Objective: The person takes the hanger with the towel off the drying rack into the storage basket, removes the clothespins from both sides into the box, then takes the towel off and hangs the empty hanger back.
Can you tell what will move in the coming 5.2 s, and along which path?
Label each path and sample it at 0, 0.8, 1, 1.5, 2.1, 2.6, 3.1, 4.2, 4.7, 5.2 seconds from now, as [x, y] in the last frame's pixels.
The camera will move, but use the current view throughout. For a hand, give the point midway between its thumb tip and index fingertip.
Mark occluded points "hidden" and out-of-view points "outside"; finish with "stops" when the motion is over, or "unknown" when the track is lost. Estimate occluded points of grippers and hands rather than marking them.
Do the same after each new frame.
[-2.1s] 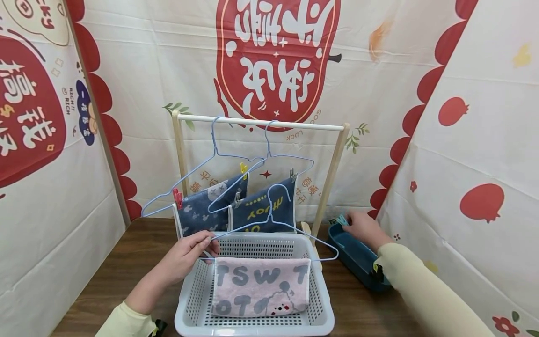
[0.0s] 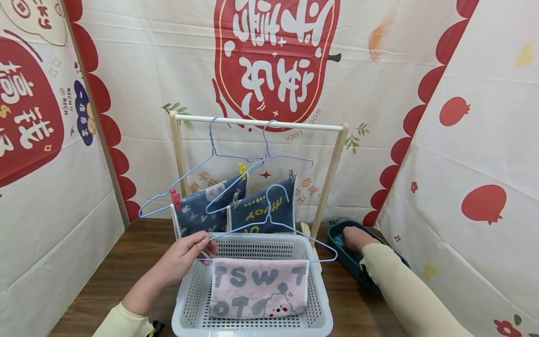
pink lettered towel: [259, 289] [260, 289] [260, 289] [259, 289] [259, 288] [259, 288] [259, 288] [257, 282] [256, 274] [255, 265]
right hand: [354, 244] [344, 227] [340, 223] [318, 224] [275, 259] [271, 265] [271, 265] [270, 257] [271, 250] [274, 244]

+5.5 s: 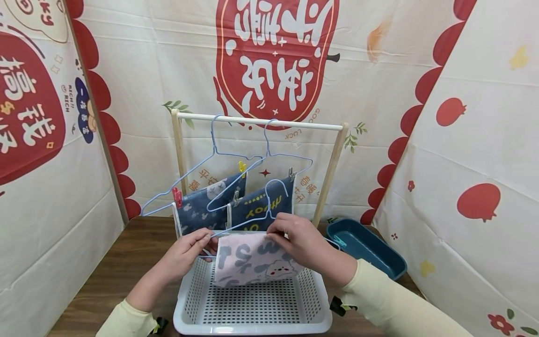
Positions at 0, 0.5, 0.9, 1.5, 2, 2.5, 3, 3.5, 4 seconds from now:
pink lettered towel: [256, 260] [257, 260] [256, 259] [258, 255] [259, 257] [263, 254] [270, 252] [275, 259] [274, 268]
blue wire hanger: [269, 223] [269, 222] [268, 219] [267, 214] [268, 209] [267, 201] [267, 198] [267, 203] [267, 212]
right hand: [276, 238] [277, 234] [278, 228] [281, 221] [284, 215] [289, 207] [297, 198] [307, 196] [302, 215]

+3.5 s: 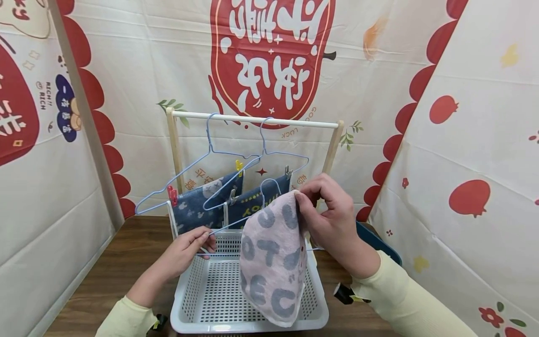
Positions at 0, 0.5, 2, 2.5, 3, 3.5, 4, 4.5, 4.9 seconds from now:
pink lettered towel: [273, 259] [272, 268] [256, 295] [257, 297] [258, 298] [259, 299] [260, 295] stops
blue wire hanger: [264, 202] [264, 212] [264, 221] [264, 221] [264, 220] [263, 219] [262, 219] [260, 211] [259, 209]
right hand: [305, 196] [300, 214] [272, 283] [270, 291] [271, 295] [272, 299] [277, 285] [298, 257] [308, 253]

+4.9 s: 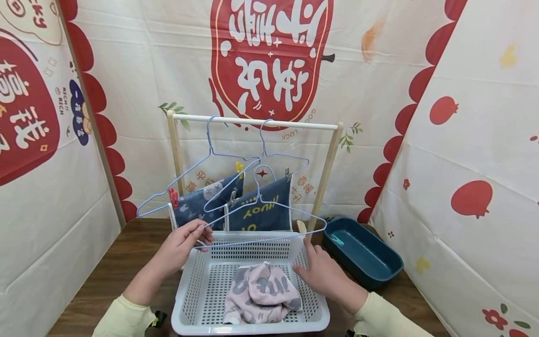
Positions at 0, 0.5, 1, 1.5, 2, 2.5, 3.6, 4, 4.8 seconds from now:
blue wire hanger: [259, 211] [258, 207] [258, 199] [260, 179] [268, 162] [289, 153] [314, 153] [317, 162] [315, 168]
left hand: [217, 232] [216, 230] [216, 223] [217, 205] [229, 185] [251, 174] [284, 174] [289, 182] [294, 189]

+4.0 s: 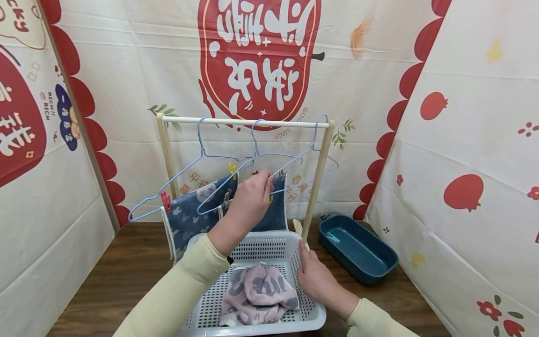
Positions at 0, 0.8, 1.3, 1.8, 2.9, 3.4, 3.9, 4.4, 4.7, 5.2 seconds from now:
blue wire hanger: [256, 164] [256, 164] [256, 164] [256, 164] [256, 164] [256, 164] [257, 164] [255, 158] [251, 155] [238, 151]
blue towel with yellow lettering: [272, 214] [272, 214] [272, 214] [272, 214] [272, 214] [260, 209] [263, 208] [263, 205] [260, 202] [250, 201]
gray clothespin: [281, 173] [281, 173] [281, 173] [281, 173] [281, 173] [282, 172] [285, 174] [284, 169] [282, 167] [276, 162]
gray clothespin: [227, 199] [227, 199] [227, 199] [227, 199] [227, 199] [228, 199] [227, 198] [225, 195] [221, 193] [208, 191]
left hand: [282, 181] [287, 188] [277, 192] [240, 176] [228, 196] [229, 195] [229, 194] [224, 189] [220, 187] [204, 183]

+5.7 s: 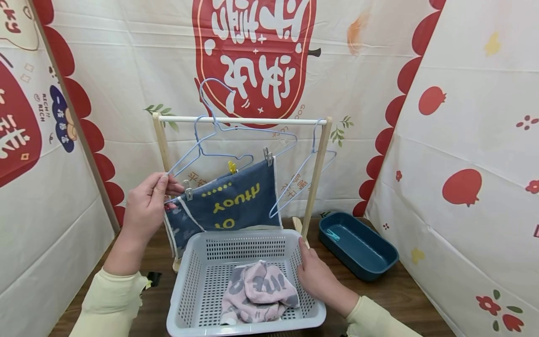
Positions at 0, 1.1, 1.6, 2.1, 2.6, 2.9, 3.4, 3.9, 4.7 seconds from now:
blue wire hanger: [221, 142] [216, 163] [226, 176] [245, 182] [259, 194] [262, 200] [265, 203] [262, 208] [260, 208]
blue towel with yellow lettering: [228, 203] [223, 231] [227, 244] [240, 249] [249, 257] [252, 260] [254, 263] stops
gray clothespin: [268, 156] [268, 187] [275, 211] [291, 212] [300, 226] [303, 231] [305, 232] [303, 236] [300, 234]
gray clothespin: [188, 189] [169, 204] [173, 216] [197, 218] [209, 228] [214, 232] [217, 233] [215, 238] [214, 238]
left hand: [182, 180] [164, 191] [170, 202] [194, 205] [208, 214] [212, 219] [217, 222] [215, 227] [213, 227]

